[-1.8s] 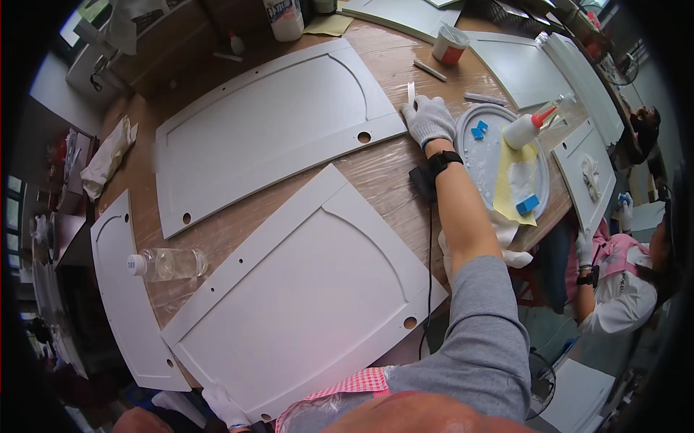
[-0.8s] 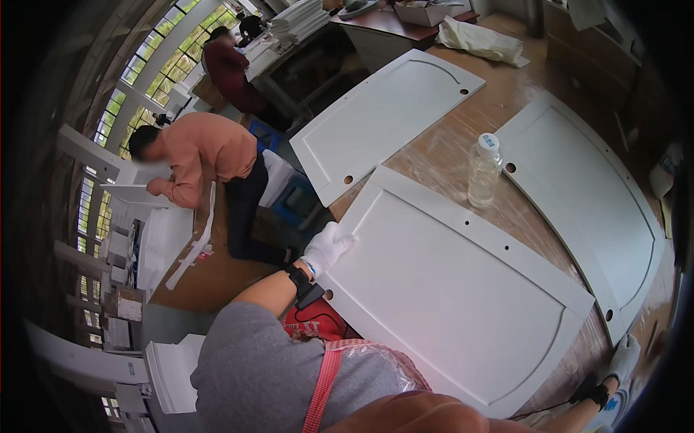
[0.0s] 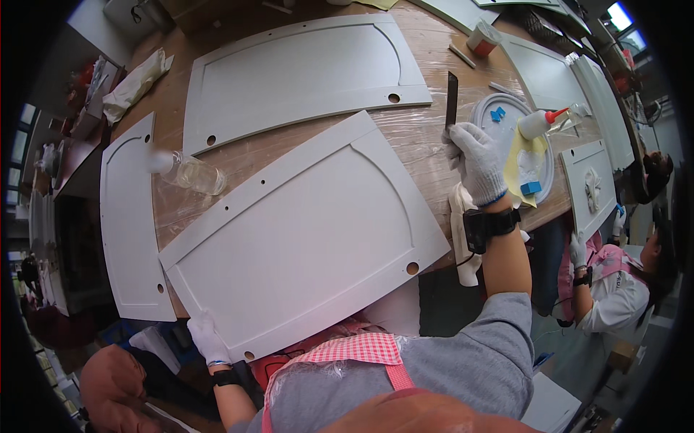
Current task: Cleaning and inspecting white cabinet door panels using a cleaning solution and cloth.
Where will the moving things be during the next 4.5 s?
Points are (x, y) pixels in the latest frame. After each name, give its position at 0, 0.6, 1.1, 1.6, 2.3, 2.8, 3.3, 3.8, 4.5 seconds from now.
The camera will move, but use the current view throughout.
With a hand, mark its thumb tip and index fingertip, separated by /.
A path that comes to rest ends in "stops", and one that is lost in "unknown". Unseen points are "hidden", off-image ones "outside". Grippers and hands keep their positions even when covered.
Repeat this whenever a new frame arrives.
metal utility blade: (452, 100) (416, 288) (348, 373) (334, 379) (350, 339) (442, 284) (471, 306) (462, 317) (453, 317)
clear plastic bottle: (191, 173) (191, 173) hidden hidden hidden (185, 165) (336, 226) (431, 334) (438, 336)
white cabinet door panel: (304, 240) (290, 256) (328, 268) stops
left hand: (204, 313)/(205, 317) (197, 317)/(175, 312) (337, 382)/(336, 377) (340, 394)/(323, 375) (299, 335)/(305, 322) (203, 162)/(158, 152) (345, 258)/(335, 201) (423, 354)/(418, 317) (434, 354)/(418, 329)
right hand: (455, 127)/(446, 134) (421, 321)/(418, 320) (363, 373)/(355, 367) (355, 370)/(336, 372) (358, 348)/(352, 332) (445, 299)/(440, 288) (472, 318)/(467, 311) (461, 328)/(459, 322) (454, 327)/(452, 323)

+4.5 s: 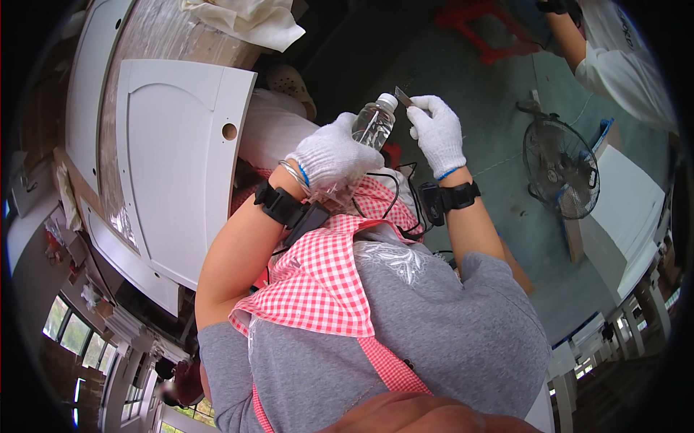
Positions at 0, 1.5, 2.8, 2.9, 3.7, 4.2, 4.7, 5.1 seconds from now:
metal utility blade: (403, 97) hidden (423, 70) (425, 68) (355, 34) (341, 21) (331, 39) (349, 34)
clear plastic bottle: (367, 135) (364, 140) (120, 84) (93, 99) (90, 153) stops
cream cleaning cloth: (249, 18) (249, 18) (249, 18) (249, 18) (249, 18) outside (284, 2) outside
left hand: (377, 162)/(350, 138) (374, 166)/(351, 146) (159, 80)/(144, 53) (107, 82)/(92, 80) (210, 82)/(226, 64) (265, 41)/(288, 30) (315, 26)/(328, 25) (336, 18)/(344, 19)
right hand: (412, 110)/(411, 107) (404, 113)/(404, 102) (427, 79)/(419, 77) (427, 79)/(418, 76) (364, 48)/(356, 52) (355, 33)/(346, 41) (332, 50)/(335, 53) (351, 42)/(352, 54)

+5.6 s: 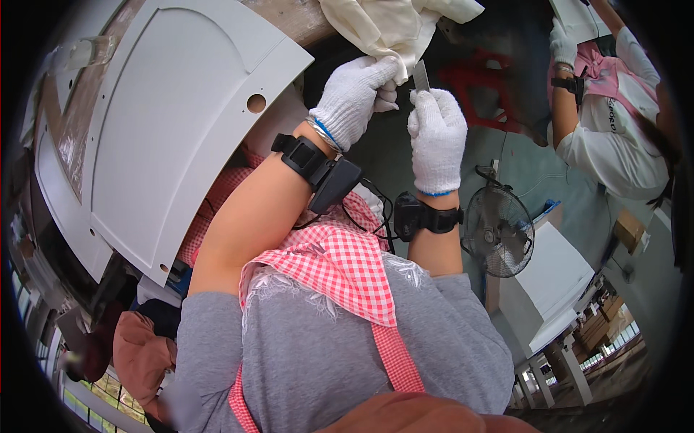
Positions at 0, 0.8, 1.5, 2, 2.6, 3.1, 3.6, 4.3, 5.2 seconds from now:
metal utility blade: (421, 77) (418, 68) (412, 82) (416, 73) (423, 80) (435, 75) (417, 77) (435, 72) (416, 71)
cream cleaning cloth: (393, 26) (394, 9) (401, 20) (396, 23) (402, 19) (406, 25) (409, 19) (415, 20) (407, 19)
left hand: (391, 57)/(394, 73) (401, 64)/(401, 74) (404, 62)/(407, 76) (403, 68)/(394, 86) (419, 60)/(414, 72) (424, 69)/(418, 84) (415, 61)/(412, 73) (416, 53)/(408, 66) (408, 52)/(404, 68)
right hand: (423, 93)/(413, 100) (420, 83)/(408, 89) (427, 90)/(406, 99) (417, 93)/(415, 93) (427, 97)/(422, 97) (436, 94)/(432, 94) (418, 93)/(415, 93) (435, 95)/(432, 94) (414, 89)/(413, 89)

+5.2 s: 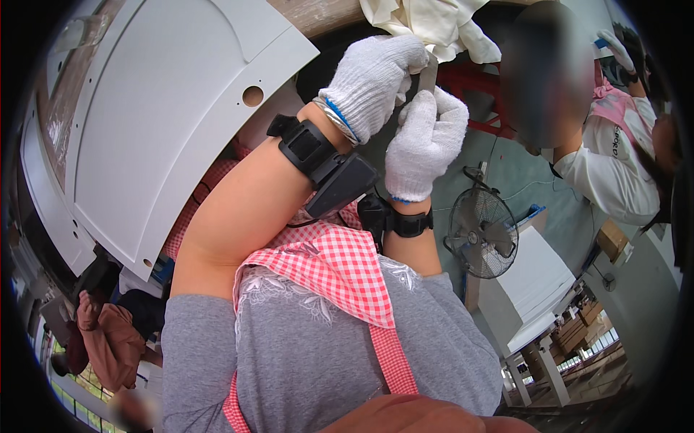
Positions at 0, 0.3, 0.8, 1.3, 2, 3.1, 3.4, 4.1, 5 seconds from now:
metal utility blade: (428, 76) (422, 78) (422, 74) (425, 59) (435, 79) (330, 50) (327, 46) (392, 64) (359, 76)
cream cleaning cloth: (427, 21) (426, 21) (427, 22) (419, 24) (422, 34) outside stops
white cabinet door panel: (169, 108) (169, 108) (169, 108) (169, 108) (169, 108) (182, 113) (170, 118) (216, 101) (216, 100)
left hand: (423, 55)/(417, 72) (422, 54)/(414, 70) (412, 52)/(404, 64) (408, 70)/(400, 86) outside (98, 216)/(91, 214) (123, 233)/(115, 241) (122, 213)/(113, 215) (120, 213)/(109, 216)
right hand: (424, 95)/(423, 94) (419, 95)/(418, 94) (417, 93)/(418, 92) (422, 82)/(420, 83) (432, 103)/(429, 100) (340, 63)/(336, 51) (336, 57)/(336, 45) (396, 74)/(401, 65) (366, 91)/(368, 81)

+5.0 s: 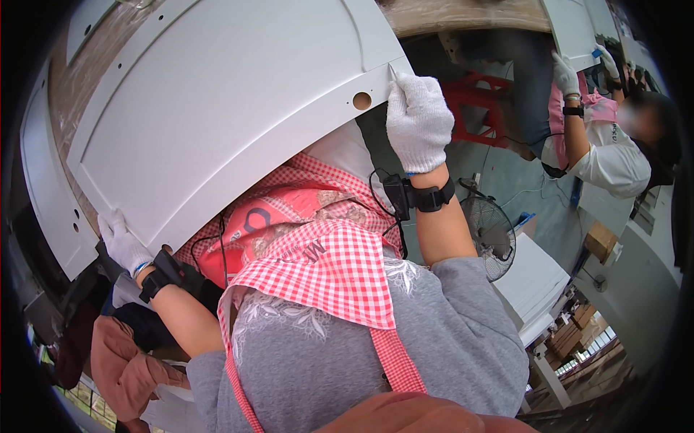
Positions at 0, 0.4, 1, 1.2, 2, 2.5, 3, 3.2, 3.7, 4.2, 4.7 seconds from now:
metal utility blade: (394, 73) (392, 73) (395, 70) (377, 78) (395, 70) (401, 66) (424, 55) (413, 58) (348, 86) (356, 78) (434, 38)
white cabinet door panel: (230, 95) (227, 93) (226, 92) (225, 92) (224, 92) (224, 90) stops
right hand: (399, 87)/(402, 78) (399, 85)/(401, 75) (400, 83)/(403, 74) (389, 90)/(391, 80) (399, 84)/(402, 75) (404, 79)/(410, 70) (425, 67)/(429, 61) (418, 69)/(423, 63) (366, 95)/(366, 84) (369, 90)/(369, 80) (435, 49)/(437, 45)

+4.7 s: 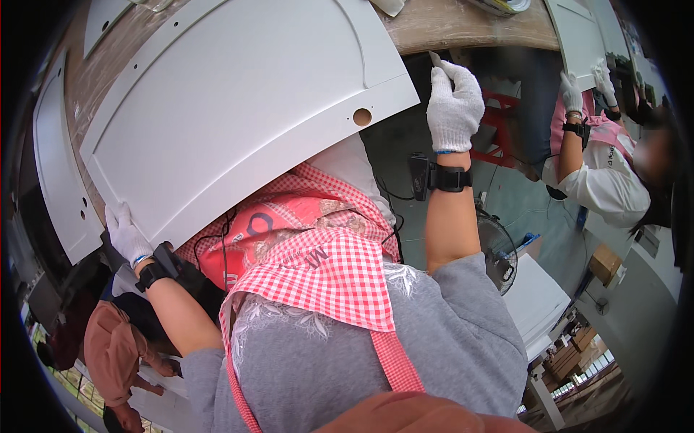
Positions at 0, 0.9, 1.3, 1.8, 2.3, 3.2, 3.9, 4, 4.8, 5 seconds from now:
metal utility blade: (436, 60) (367, 101) (366, 109) (365, 108) (387, 82) (370, 101) (342, 98) (315, 117) (393, 61) (363, 73)
right hand: (436, 70)/(438, 67) (390, 114)/(378, 102) (389, 114)/(376, 103) (388, 118)/(379, 106) (395, 100)/(392, 89) (379, 114)/(377, 102) (372, 106)/(369, 93) (346, 123)/(339, 110) (392, 70)/(393, 57) (379, 81)/(381, 68)

